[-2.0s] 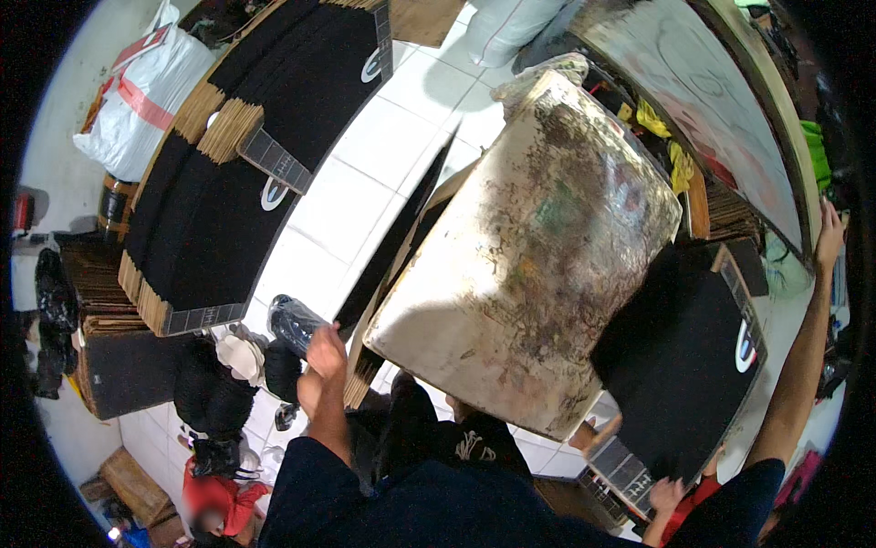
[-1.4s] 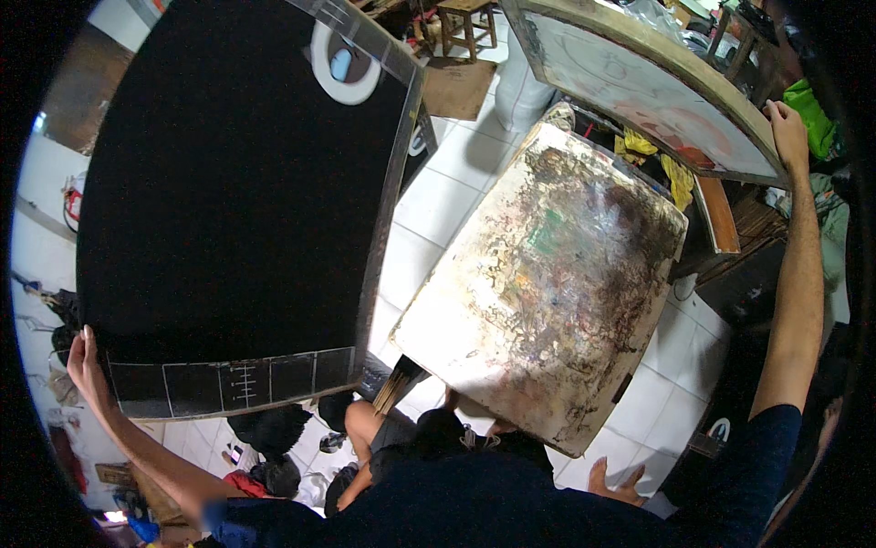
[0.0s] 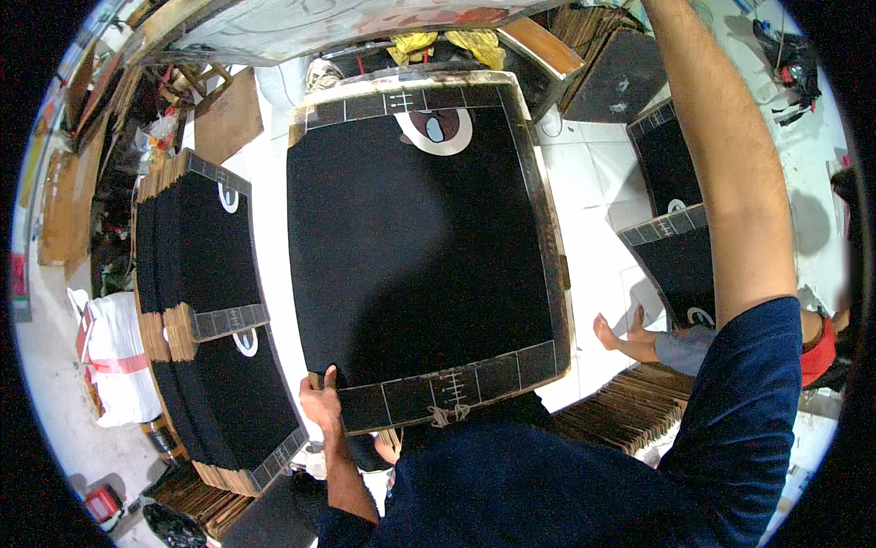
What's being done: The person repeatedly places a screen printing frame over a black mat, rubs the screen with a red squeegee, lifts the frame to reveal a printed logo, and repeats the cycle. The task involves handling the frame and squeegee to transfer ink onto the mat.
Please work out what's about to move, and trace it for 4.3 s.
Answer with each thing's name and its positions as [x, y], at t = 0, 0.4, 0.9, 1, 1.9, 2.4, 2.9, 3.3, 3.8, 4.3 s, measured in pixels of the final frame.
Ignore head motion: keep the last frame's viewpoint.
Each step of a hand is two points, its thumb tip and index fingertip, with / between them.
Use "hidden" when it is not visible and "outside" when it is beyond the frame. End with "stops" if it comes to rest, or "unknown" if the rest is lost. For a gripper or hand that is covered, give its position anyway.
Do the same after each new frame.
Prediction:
wooden screen printing frame: [342, 19] [341, 24] outside outside [418, 172] stops
small squeegee with red ink: hidden hidden hidden hidden [467, 78] [470, 81] [487, 127] [476, 88] [477, 88] [481, 104]
board with black printed fabric: [418, 249] [421, 250] [416, 234] [420, 234] [445, 313] stops
left hand: [335, 367]/[316, 381] [331, 365]/[312, 380] [341, 352]/[319, 364] [342, 352]/[318, 363] [417, 295]/[385, 280] [427, 294]/[402, 271] stops
right hand: outside outside outside outside [478, 93]/[479, 58] [479, 88]/[472, 75] [502, 126]/[489, 121] [487, 94]/[482, 84] [485, 91]/[478, 80] [494, 109]/[482, 96]

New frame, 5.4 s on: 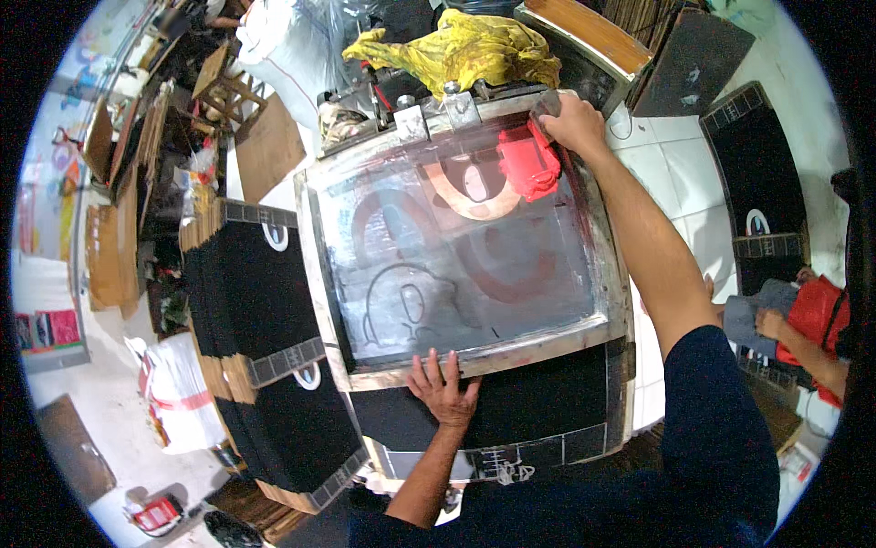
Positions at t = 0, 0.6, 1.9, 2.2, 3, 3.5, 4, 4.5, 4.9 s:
wooden screen printing frame: [458, 244] [458, 244] [392, 43] [401, 33] [414, 27] [367, 38] [349, 68] [321, 73] [297, 80]
board with black printed fabric: hidden hidden hidden hidden [288, 441] [271, 444] [444, 336] [471, 317] [472, 317]
left hand: [477, 373]/[450, 352] [473, 359]/[450, 340] [433, 436]/[438, 435] [435, 438]/[430, 435] [263, 505]/[261, 502] outside [348, 425]/[358, 430] [363, 412]/[374, 421] [376, 414]/[369, 425]
right hand: [546, 117]/[557, 106] [646, 263]/[666, 245] outside outside outside unknown

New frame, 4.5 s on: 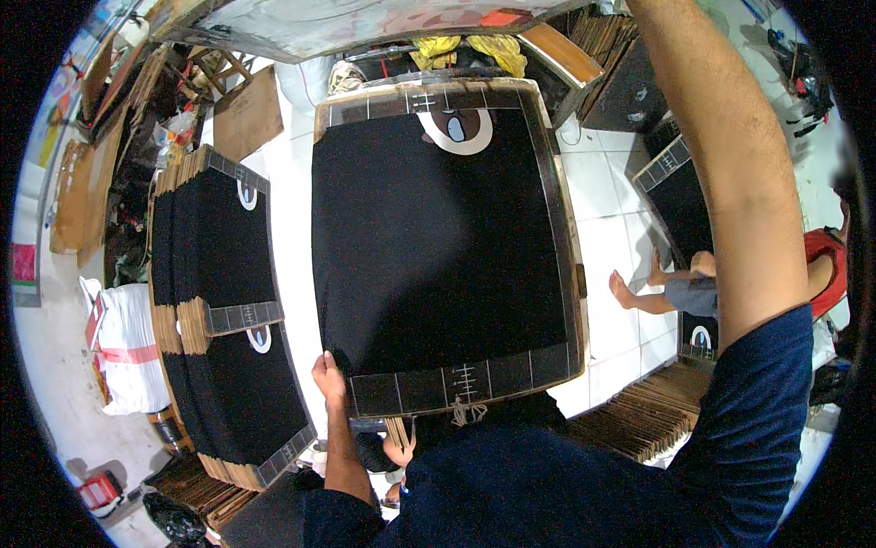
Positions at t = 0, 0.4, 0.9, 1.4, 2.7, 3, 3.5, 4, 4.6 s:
wooden screen printing frame: [370, 21] [343, 24] [385, 3] outside [439, 173] [431, 182] [437, 180] stops
board with black printed fabric: [441, 247] [442, 246] [439, 239] [449, 223] [461, 316] stops
left hand: [326, 349]/[335, 362] [341, 348]/[330, 365] [345, 326]/[317, 331] [472, 112]/[445, 89] [386, 267]/[412, 262] [398, 279]/[419, 292] [410, 270]/[421, 293] [523, 376]/[515, 390] [490, 302]/[487, 309]
right hand: outside outside outside outside [521, 240]/[523, 217] [568, 247]/[570, 231] [575, 254]/[579, 241] [599, 300]/[608, 284] [619, 271]/[620, 263]

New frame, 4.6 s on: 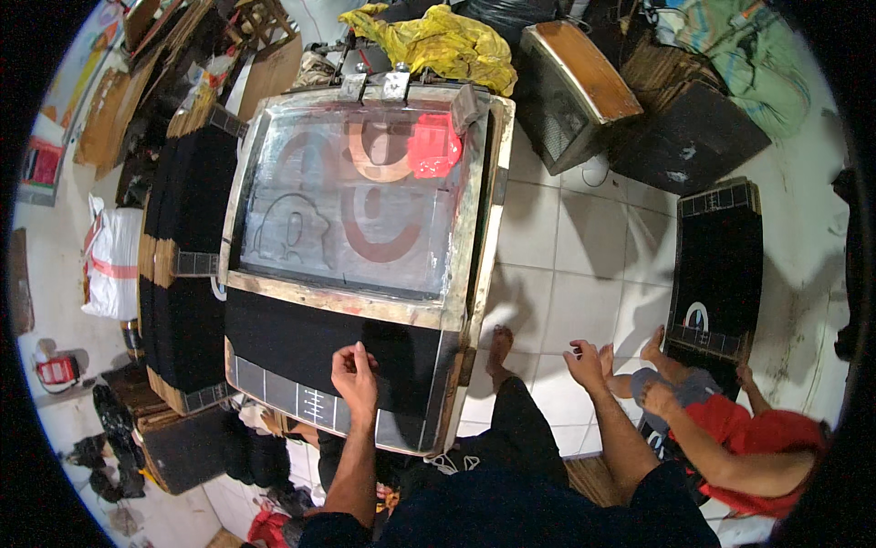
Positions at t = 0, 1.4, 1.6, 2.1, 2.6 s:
left hand: [358, 345]/[359, 349] [398, 334]/[345, 343] [396, 336]/[345, 343] [370, 329]/[333, 349] [327, 174]/[299, 180]
right hand: [563, 354]/[571, 345] [551, 316]/[553, 292] [550, 316]/[550, 289] [541, 245]/[548, 237] [534, 139]/[537, 140]

